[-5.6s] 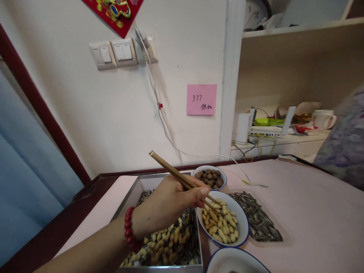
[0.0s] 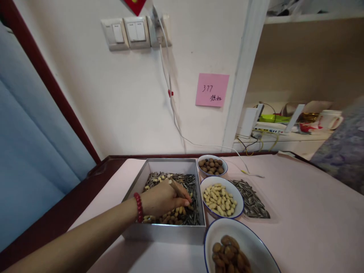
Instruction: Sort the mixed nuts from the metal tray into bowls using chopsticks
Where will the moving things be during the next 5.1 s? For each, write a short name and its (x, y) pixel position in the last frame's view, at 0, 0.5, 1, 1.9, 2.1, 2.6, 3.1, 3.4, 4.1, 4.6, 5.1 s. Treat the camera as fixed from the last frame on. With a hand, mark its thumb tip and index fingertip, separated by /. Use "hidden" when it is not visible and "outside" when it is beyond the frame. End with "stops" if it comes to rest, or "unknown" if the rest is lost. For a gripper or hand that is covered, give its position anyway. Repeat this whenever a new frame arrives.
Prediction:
pair of wooden chopsticks: (179, 193) (174, 183) (179, 194) (161, 162) (181, 167) (161, 165) (140, 162) (158, 175) (170, 184) (176, 188) (158, 172)
pale peanut: hidden hidden hidden (202, 186) (222, 187) hidden hidden hidden hidden hidden hidden
left hand: (189, 204)/(192, 205) (187, 196)/(187, 199) (188, 202)/(191, 205) (184, 168)/(183, 171) (209, 177)/(208, 179) unknown

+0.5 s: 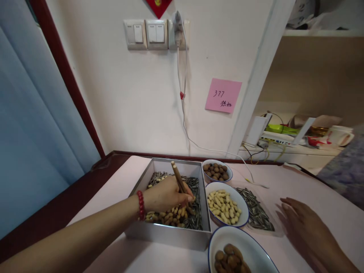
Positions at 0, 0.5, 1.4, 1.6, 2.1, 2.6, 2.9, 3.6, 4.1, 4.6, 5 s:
pair of wooden chopsticks: (181, 184) (185, 195) (172, 162) (191, 169) (172, 164) (152, 160) (166, 174) (176, 185) (182, 189) (166, 171) (174, 184)
pale peanut: hidden hidden (211, 190) (231, 193) hidden hidden hidden hidden hidden hidden hidden
left hand: (193, 199)/(193, 201) (194, 205)/(197, 208) (194, 170)/(192, 173) (219, 181)/(217, 183) unknown
right hand: (284, 199)/(280, 198) (281, 213)/(276, 213) (279, 207)/(272, 207) (270, 210)/(267, 205) (283, 201)/(282, 196) (274, 210)/(267, 207) (281, 208)/(272, 211) stops

